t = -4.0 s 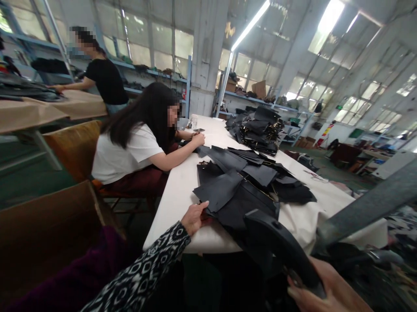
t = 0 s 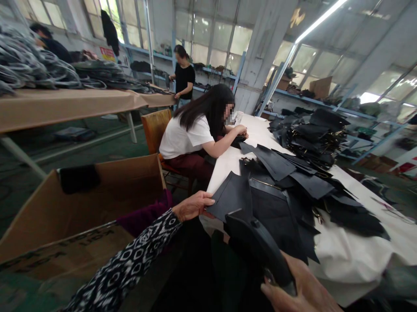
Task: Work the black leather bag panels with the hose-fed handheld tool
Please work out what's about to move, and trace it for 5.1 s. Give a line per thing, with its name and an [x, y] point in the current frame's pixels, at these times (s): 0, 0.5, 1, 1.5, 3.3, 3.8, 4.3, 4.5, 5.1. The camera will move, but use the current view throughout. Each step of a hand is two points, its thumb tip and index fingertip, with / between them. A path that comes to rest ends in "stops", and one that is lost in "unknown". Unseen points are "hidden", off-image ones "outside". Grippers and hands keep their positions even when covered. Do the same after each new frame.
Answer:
black hose-fed handheld tool: [259, 244] [239, 220] [303, 222] [306, 223] [305, 194] [364, 223] [347, 240] [351, 238] [338, 234]
black leather bag panel with gold zipper: [257, 208] [258, 207] [254, 217] [261, 215] [260, 234] [257, 194] [247, 212] [267, 213] [266, 215]
left hand: [218, 204]/[221, 206] [216, 217]/[222, 218] [234, 188]/[231, 187] [249, 191]/[253, 187] [256, 199]/[261, 182] [248, 150]/[257, 144] [224, 179]/[222, 172] [265, 187]/[257, 192] [269, 193]/[265, 180]
right hand: [266, 288]/[266, 277] [240, 248]/[243, 245] [298, 239]/[306, 250] [304, 244]/[307, 250] [298, 209]/[302, 216] [372, 262]/[379, 292] [348, 270]/[353, 284] [348, 263]/[354, 280] [338, 255]/[338, 267]

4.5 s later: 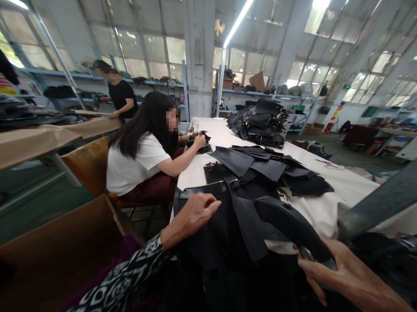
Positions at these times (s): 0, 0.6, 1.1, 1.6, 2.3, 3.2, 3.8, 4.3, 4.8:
black hose-fed handheld tool: [295, 225] [286, 223] [233, 200] [231, 180] [223, 199] [251, 191] [282, 271] [317, 243] [336, 262]
black leather bag panel with gold zipper: [225, 227] [230, 225] [222, 229] [221, 226] [218, 233] [223, 221] [220, 224] [211, 211] [211, 207]
left hand: [216, 200]/[212, 206] [227, 199]/[222, 186] [217, 203]/[217, 189] [212, 202]/[212, 188] [210, 203]/[211, 189] [215, 203]/[214, 190] [217, 204]/[216, 191] [206, 188]/[207, 177] unknown
right hand: [296, 259]/[307, 271] [289, 251]/[295, 260] [233, 221]/[237, 220] [230, 198]/[238, 200] [224, 220]/[230, 222] [249, 211]/[258, 215] outside [317, 276]/[333, 294] [342, 298]/[350, 311]

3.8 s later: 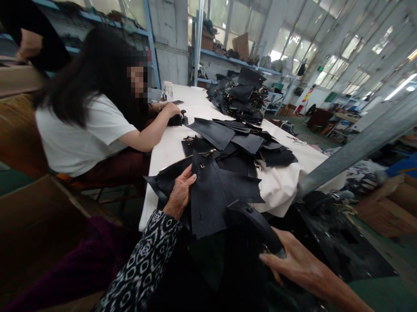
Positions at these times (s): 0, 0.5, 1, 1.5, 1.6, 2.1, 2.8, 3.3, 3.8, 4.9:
black hose-fed handheld tool: [257, 224] [288, 199] [299, 211] [276, 209] [260, 204] [249, 175] [249, 169] [255, 188] [262, 187] [298, 193]
black leather bag panel with gold zipper: [201, 195] [191, 184] [191, 180] [190, 177] [187, 175] [187, 175] [187, 175] [191, 183] [188, 188] [158, 166]
left hand: [198, 175]/[197, 163] [185, 159]/[185, 148] unknown
right hand: [261, 255]/[264, 252] [285, 223]/[294, 234] [301, 235]/[303, 243] [277, 235]/[281, 238] [261, 228]/[266, 228] [246, 196]/[251, 198] [245, 188]/[251, 190] [256, 208]/[258, 210] [257, 211]/[263, 216] [295, 224]/[304, 237]

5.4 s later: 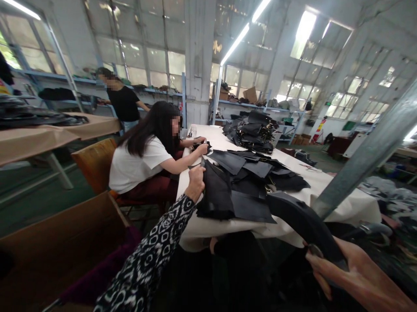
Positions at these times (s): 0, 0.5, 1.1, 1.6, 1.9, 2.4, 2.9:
black hose-fed handheld tool: [306, 224] [265, 250] [264, 224] [282, 239] [288, 235] [275, 230] [248, 217]
black leather bag panel with gold zipper: [203, 193] [212, 206] [206, 202] [221, 198] [214, 193] [206, 190] hidden
right hand: [303, 251]/[315, 268] [266, 286]/[272, 286] [263, 249]/[268, 252] [283, 259]/[285, 261] [289, 256]/[290, 257] [278, 250]/[278, 250] [255, 234]/[251, 226]

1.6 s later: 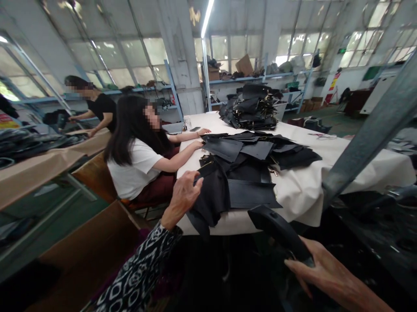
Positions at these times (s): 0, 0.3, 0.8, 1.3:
black hose-fed handheld tool: [283, 232] [291, 226] [275, 221] [241, 212]
black leather bag panel with gold zipper: [208, 195] [206, 188] [198, 186] hidden
left hand: [203, 180]/[202, 176] [224, 203]/[222, 204] [218, 194]/[214, 197] unknown
right hand: [284, 258]/[288, 258] [293, 252]/[295, 252] [278, 246]/[280, 244] [248, 233]/[245, 222]

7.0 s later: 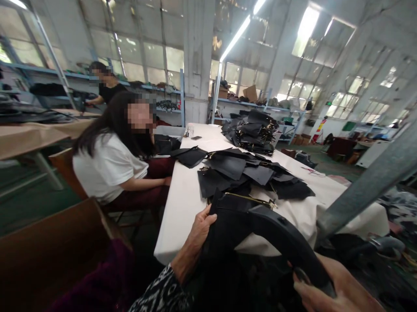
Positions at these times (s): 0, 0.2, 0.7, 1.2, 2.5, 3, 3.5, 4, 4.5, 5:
black hose-fed handheld tool: [287, 240] [249, 236] [238, 228] [259, 198] [203, 193] [199, 187] [186, 191] [201, 186] [218, 210] [213, 208]
black leather bag panel with gold zipper: [229, 230] [226, 242] [218, 247] hidden [199, 223] [195, 223] [191, 225] [197, 226] [200, 233] [204, 251]
left hand: [219, 216]/[222, 203] [216, 223]/[221, 210] [212, 223]/[218, 212] unknown
right hand: [291, 278]/[298, 287] [252, 272]/[252, 267] [236, 256]/[240, 254] [253, 220]/[262, 232] [202, 202]/[207, 203] [196, 196]/[204, 198] [185, 199]/[191, 199] [201, 196]/[208, 199] [215, 233]/[222, 236] [210, 232]/[215, 232]

